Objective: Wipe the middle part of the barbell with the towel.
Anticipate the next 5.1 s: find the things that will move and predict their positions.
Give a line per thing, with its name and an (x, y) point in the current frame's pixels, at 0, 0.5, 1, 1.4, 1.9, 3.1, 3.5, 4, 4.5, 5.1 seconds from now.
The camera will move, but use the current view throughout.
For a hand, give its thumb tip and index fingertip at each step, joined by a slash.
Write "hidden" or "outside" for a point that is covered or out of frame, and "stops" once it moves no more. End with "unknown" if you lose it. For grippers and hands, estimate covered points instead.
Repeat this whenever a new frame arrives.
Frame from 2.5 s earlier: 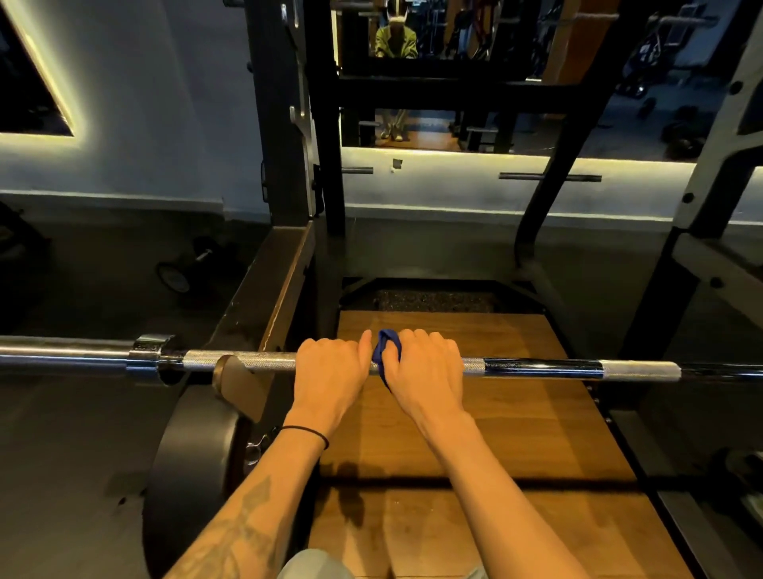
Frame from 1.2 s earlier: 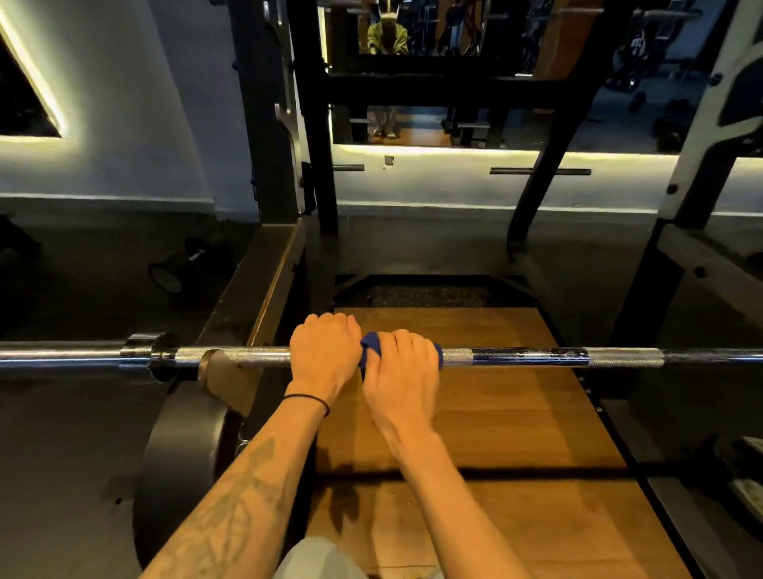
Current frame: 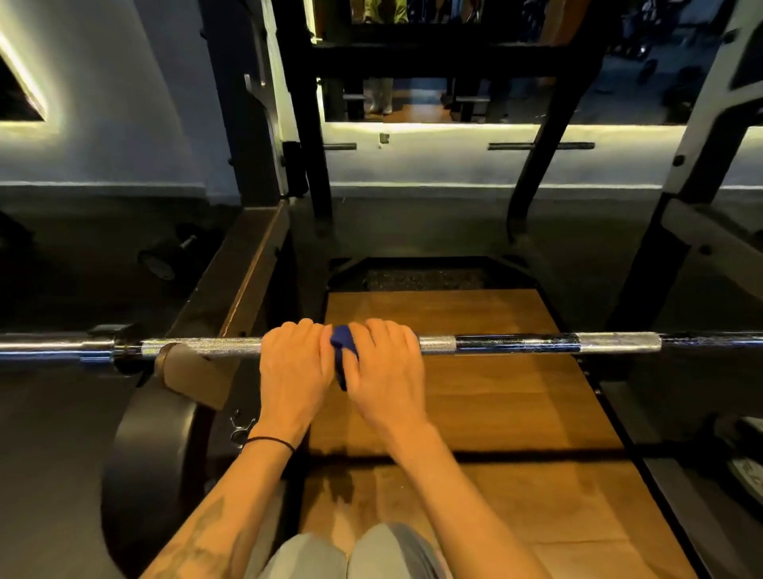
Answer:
dark blue towel: (343, 343) (383, 332) (441, 331) (465, 346) (442, 342) (456, 343) (426, 329) (486, 324) (505, 328) (510, 327)
left hand: (327, 330)/(321, 351) (324, 321)/(322, 352) (336, 333)/(332, 330) (346, 341)/(338, 332) (407, 323)/(393, 348) (405, 320)/(398, 340) (412, 327)/(403, 343) (408, 318)/(399, 343) stops
right hand: (345, 346)/(350, 338) (391, 331)/(399, 343) (448, 333)/(447, 338) (474, 338)/(475, 334) (452, 337)/(455, 337) (470, 331)/(479, 339) (433, 325)/(440, 343) (492, 316)/(495, 338) (519, 315)/(519, 339) (523, 319)/(522, 338)

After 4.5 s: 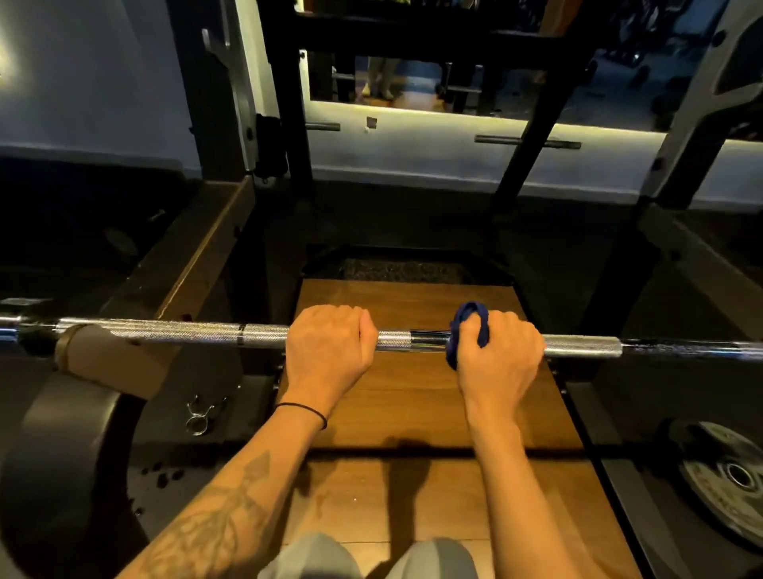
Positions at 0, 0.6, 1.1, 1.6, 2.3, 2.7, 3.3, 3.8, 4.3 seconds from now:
dark blue towel: (465, 325) (470, 324) (499, 336) (479, 344) (509, 330) (418, 341) (380, 332) (442, 324) (506, 327)
left hand: (361, 310)/(352, 338) (361, 309)/(350, 336) (361, 307)/(350, 335) (362, 310)/(352, 337) (363, 308)/(354, 338) (357, 306)/(348, 334) (351, 305)/(343, 329) (360, 306)/(348, 335) (344, 333)/(335, 340)
right hand: (481, 312)/(479, 337) (484, 316)/(482, 336) (506, 327)/(516, 343) (485, 330)/(491, 333) (524, 326)/(527, 343) (426, 341)/(429, 328) (380, 337)/(384, 327) (455, 327)/(458, 339) (517, 326)/(520, 341)

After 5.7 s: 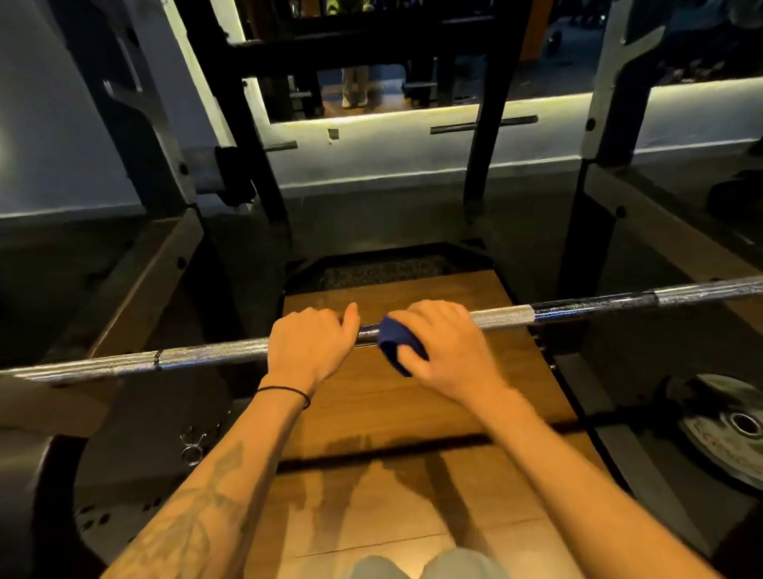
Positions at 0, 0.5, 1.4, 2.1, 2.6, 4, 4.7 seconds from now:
dark blue towel: (398, 339) (379, 334) (463, 328) (485, 307) (481, 316) (445, 310) (425, 311)
left hand: (352, 306)/(333, 327) (352, 303)/(332, 335) (344, 287)/(331, 320) (340, 282)/(329, 315) (342, 296)/(332, 333) (343, 314)/(341, 337) (398, 315)/(387, 332)
right hand: (397, 343)/(396, 321) (390, 335)/(392, 322) (481, 327)/(470, 300) (499, 306)/(494, 305) (491, 310)/(490, 308) (460, 309)/(459, 316) (432, 312)/(437, 320)

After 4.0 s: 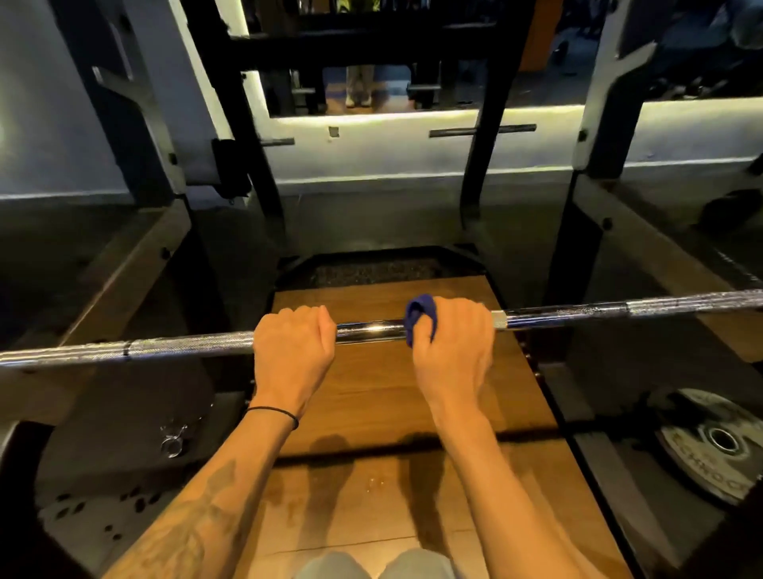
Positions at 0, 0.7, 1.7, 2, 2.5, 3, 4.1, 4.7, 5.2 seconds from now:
dark blue towel: (420, 313) (400, 313) (470, 305) (425, 333) (425, 337) (430, 339) (436, 335) (487, 323) (484, 324)
left hand: (317, 312)/(314, 335) (374, 315)/(362, 332) (380, 304)/(370, 335) stops
right hand: (434, 313)/(433, 320) (406, 314)/(412, 323) (478, 298)/(478, 316) (434, 328)/(436, 319) (439, 327)/(439, 317) (443, 337)/(436, 314) (446, 329)/(445, 314) (499, 311)/(503, 316) (498, 311)/(501, 313)

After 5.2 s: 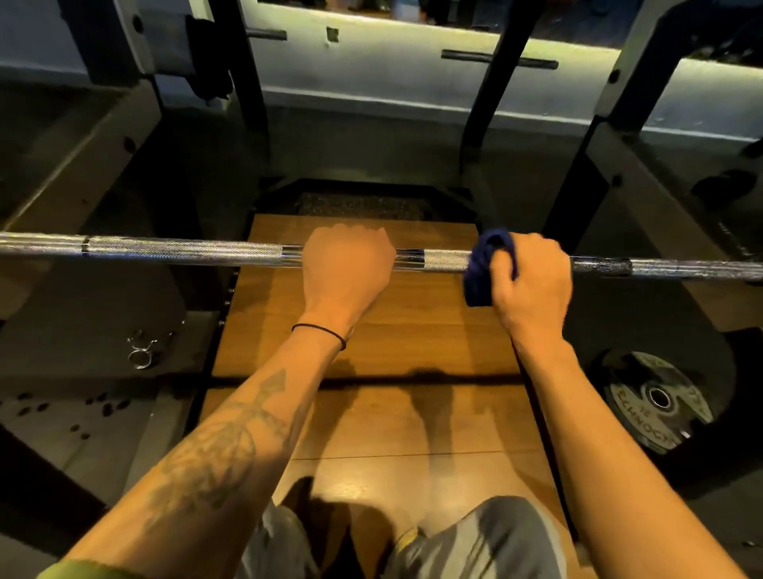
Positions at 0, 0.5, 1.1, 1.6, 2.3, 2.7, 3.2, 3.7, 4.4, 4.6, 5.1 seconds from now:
dark blue towel: (485, 263) (472, 265) (506, 256) (489, 269) (531, 271) (440, 258) (574, 256) (555, 269) (600, 259) (552, 234) (597, 253)
left hand: (379, 227)/(363, 262) (379, 227)/(362, 264) (378, 227)/(362, 264) (372, 227)/(364, 264) (372, 227)/(368, 264) (377, 230)/(366, 266) (458, 228)/(424, 262) (451, 231)/(432, 265) (454, 230)/(438, 264) (454, 233)/(432, 266) (451, 228)/(431, 265)
right hand: (503, 251)/(505, 254) (490, 255)/(488, 246) (524, 247)/(528, 265) (506, 257)/(505, 248) (546, 257)/(546, 254) (453, 249)/(455, 255) (595, 255)/(594, 262) (578, 265)/(567, 253) (615, 258)/(611, 263) (565, 235)/(554, 255) (613, 253)/(609, 265)

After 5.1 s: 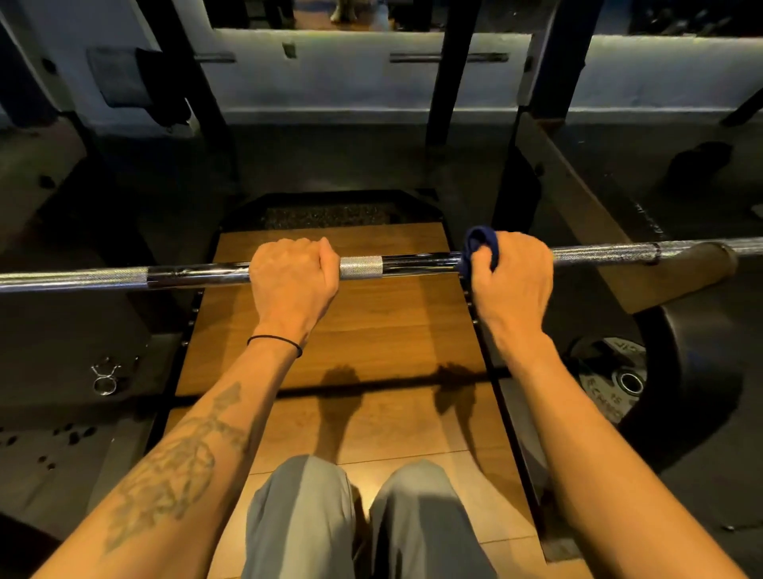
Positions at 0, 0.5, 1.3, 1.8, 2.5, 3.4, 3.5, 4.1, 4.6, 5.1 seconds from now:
dark blue towel: (478, 247) (429, 270) (484, 239) (482, 249) (470, 263) (453, 266) (477, 272) (527, 262) (512, 268) (507, 272)
left hand: (320, 237)/(309, 275) (322, 238)/(304, 270) (319, 238)/(310, 277) (325, 240)/(316, 277) (397, 242)/(385, 278) (402, 236)/(388, 272) stops
right hand: (490, 246)/(493, 258) (443, 260)/(446, 255) (492, 246)/(493, 257) (493, 249)/(496, 262) (480, 252)/(483, 257) (467, 260)/(460, 256) (491, 264)/(480, 251) (543, 247)/(538, 242) (527, 261)/(518, 239) (523, 268)/(518, 236)

